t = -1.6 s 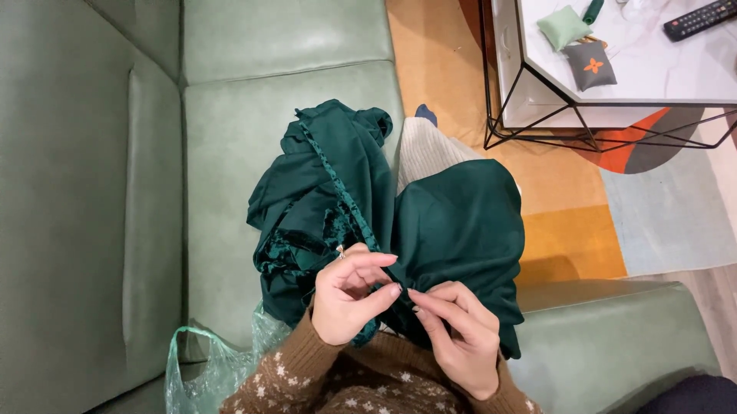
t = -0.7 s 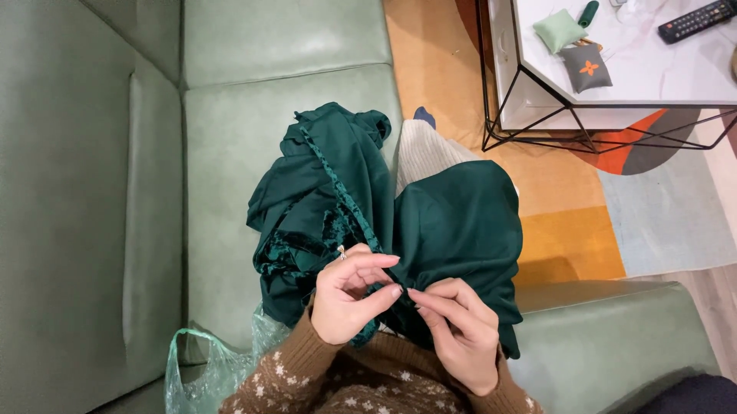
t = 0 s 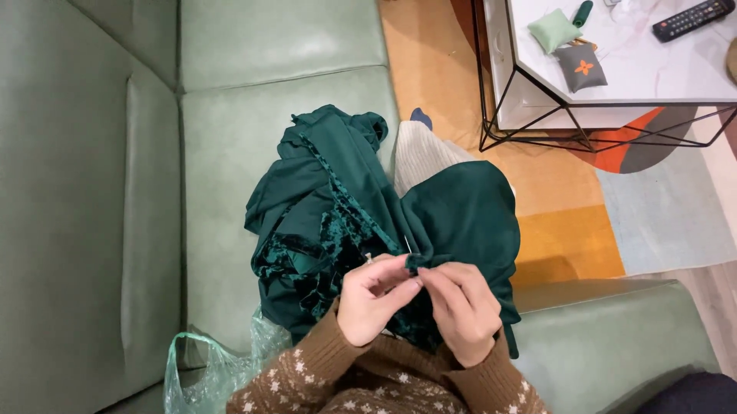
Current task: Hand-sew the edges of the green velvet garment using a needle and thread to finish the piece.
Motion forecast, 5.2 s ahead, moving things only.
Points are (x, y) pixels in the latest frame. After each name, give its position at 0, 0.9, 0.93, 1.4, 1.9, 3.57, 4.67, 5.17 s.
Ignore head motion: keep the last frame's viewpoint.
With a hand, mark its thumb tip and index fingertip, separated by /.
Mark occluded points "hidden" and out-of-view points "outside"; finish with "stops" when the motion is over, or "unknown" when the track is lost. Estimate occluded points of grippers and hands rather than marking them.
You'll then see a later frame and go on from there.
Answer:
green velvet garment: (378, 224) (377, 229) (376, 229) (376, 230) (372, 232) (419, 206) (380, 211) (368, 212)
sewing needle with thread: (408, 246) (500, 228) (499, 229) hidden hidden hidden hidden hidden
left hand: (418, 286)/(418, 262) (425, 283)/(427, 283) (424, 283)/(426, 284) (421, 289)/(420, 291) (415, 276)/(411, 281) outside (370, 228)/(370, 215) (421, 280)/(423, 254)
right hand: (427, 276)/(424, 272) (530, 199)/(524, 206) (540, 194)/(534, 201) outside/(724, 119) (665, 170)/(657, 192) unknown

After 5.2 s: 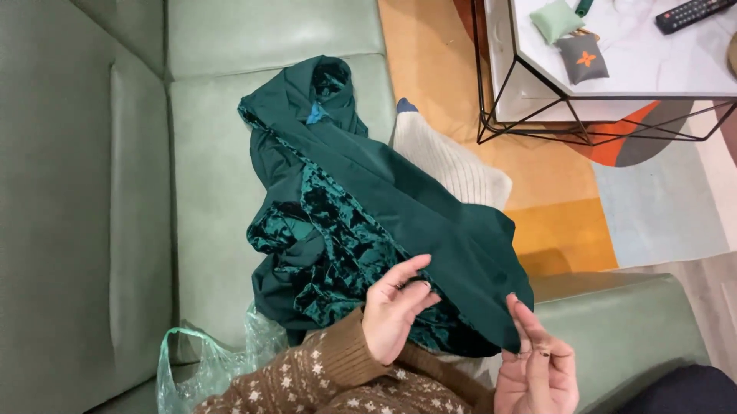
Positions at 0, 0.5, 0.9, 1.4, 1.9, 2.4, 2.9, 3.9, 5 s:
left hand: (426, 286)/(427, 258) (418, 293)/(410, 258) (415, 297)/(411, 268) (417, 300)/(413, 269) (415, 304)/(412, 265) (415, 306)/(411, 266) (414, 304)/(406, 268) (403, 291)/(401, 257) (403, 297)/(397, 254)
right hand: (543, 349)/(534, 348) (456, 314)/(448, 306) (444, 317)/(434, 302) (439, 322)/(431, 306) (442, 324)/(427, 309) (438, 319)/(425, 311) (433, 313)/(423, 308) (431, 310)/(416, 297) (423, 307)/(415, 303)

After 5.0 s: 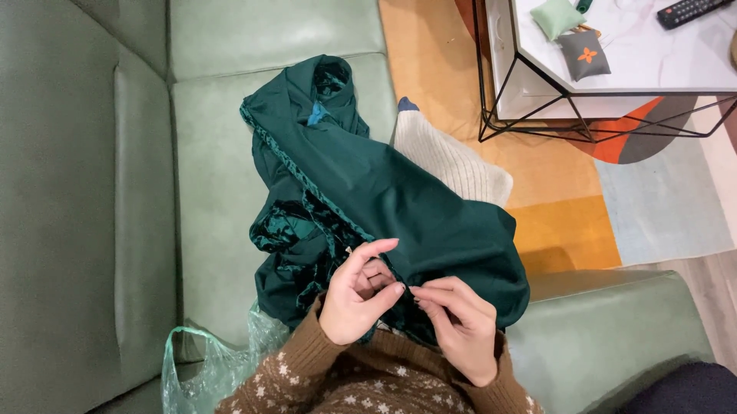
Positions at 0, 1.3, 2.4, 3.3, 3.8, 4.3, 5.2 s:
sewing needle with thread: (409, 290) (405, 286) (404, 289) (398, 276) (398, 276) (401, 279) (402, 281)
left hand: (402, 286)/(395, 243) (395, 279)/(390, 243) (399, 283)/(395, 244) (388, 271)/(386, 250) (390, 273)/(385, 248) (390, 276)/(386, 248) (393, 279)/(387, 246)
right hand: (422, 295)/(413, 291) (426, 295)/(410, 287) (421, 289)/(411, 289) (424, 289)/(405, 278) stops

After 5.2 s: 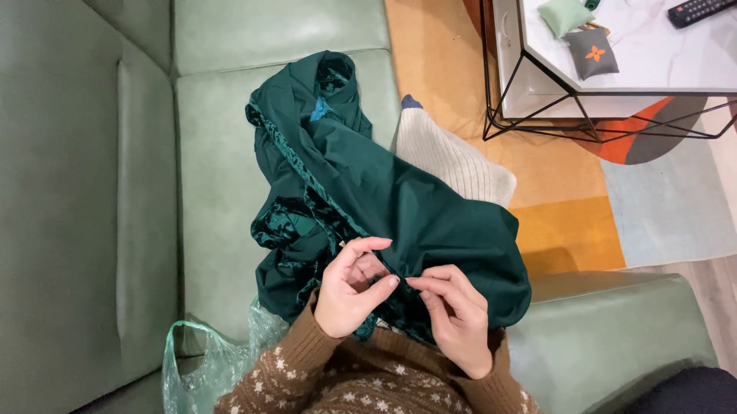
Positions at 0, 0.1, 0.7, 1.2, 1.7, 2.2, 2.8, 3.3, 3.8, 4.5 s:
sewing needle with thread: (404, 281) (404, 280) (404, 277) (447, 239) (490, 202) hidden hidden hidden hidden hidden
left hand: (396, 278)/(390, 245) (396, 277)/(387, 245) (398, 275)/(391, 237) (412, 266)/(417, 241) (432, 273)/(425, 234) (420, 266)/(424, 287) (427, 272)/(427, 285) (426, 264)/(417, 284) (390, 252)/(396, 258) (392, 265)/(386, 242)
right hand: (422, 286)/(410, 281) (420, 286)/(409, 281) (422, 281)/(412, 278) (421, 266)/(430, 266) (503, 189)/(500, 196) (625, 67)/(625, 77) (677, 37)/(698, 29) (577, 185)/(590, 193) (472, 325)/(462, 330) (442, 286)/(436, 286)

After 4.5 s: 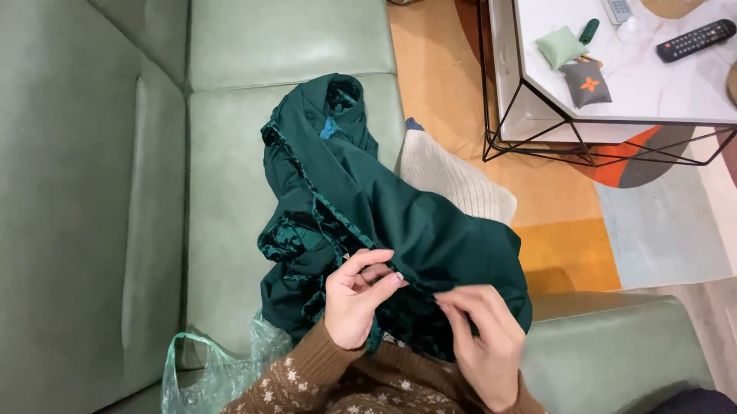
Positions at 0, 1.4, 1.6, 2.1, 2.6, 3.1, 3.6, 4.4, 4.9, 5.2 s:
right hand: (447, 299)/(441, 299) (426, 297)/(415, 284) (419, 298)/(412, 284) (417, 300)/(410, 287) (417, 300)/(409, 291) (408, 299)/(410, 286) (409, 299)/(398, 283) (410, 300)/(400, 288) (407, 296)/(402, 292) (412, 294)/(403, 288)

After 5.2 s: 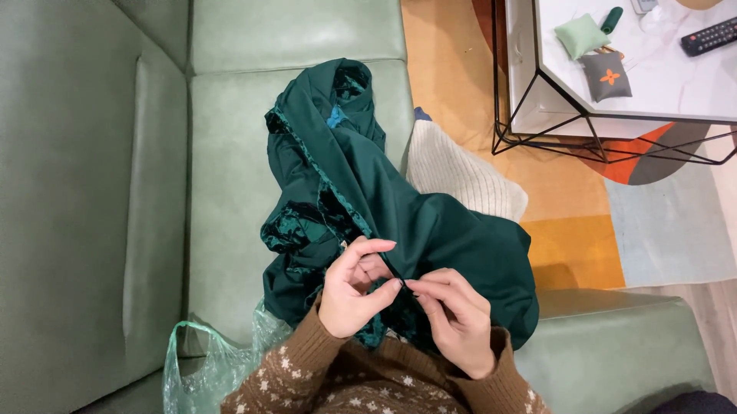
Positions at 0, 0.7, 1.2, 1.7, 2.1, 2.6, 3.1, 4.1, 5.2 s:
sewing needle with thread: (405, 284) (401, 274) (398, 267) (398, 271) (399, 275) (403, 276) (400, 273) (395, 266) (397, 274)
left hand: (400, 280)/(392, 247) (402, 276)/(388, 246) (387, 264)/(384, 243) (389, 267)/(384, 248) (392, 273)/(388, 242) (397, 274)/(389, 241) (394, 265)/(387, 239) (386, 262)/(381, 239) (391, 270)/(385, 239)
right hand: (419, 290)/(409, 284) (418, 281)/(412, 279) (422, 282)/(405, 270) (418, 285)/(404, 271) (419, 283)/(407, 276) (420, 277)/(409, 277) (421, 276)/(405, 263) (421, 277)/(403, 267) (422, 278)/(405, 272)

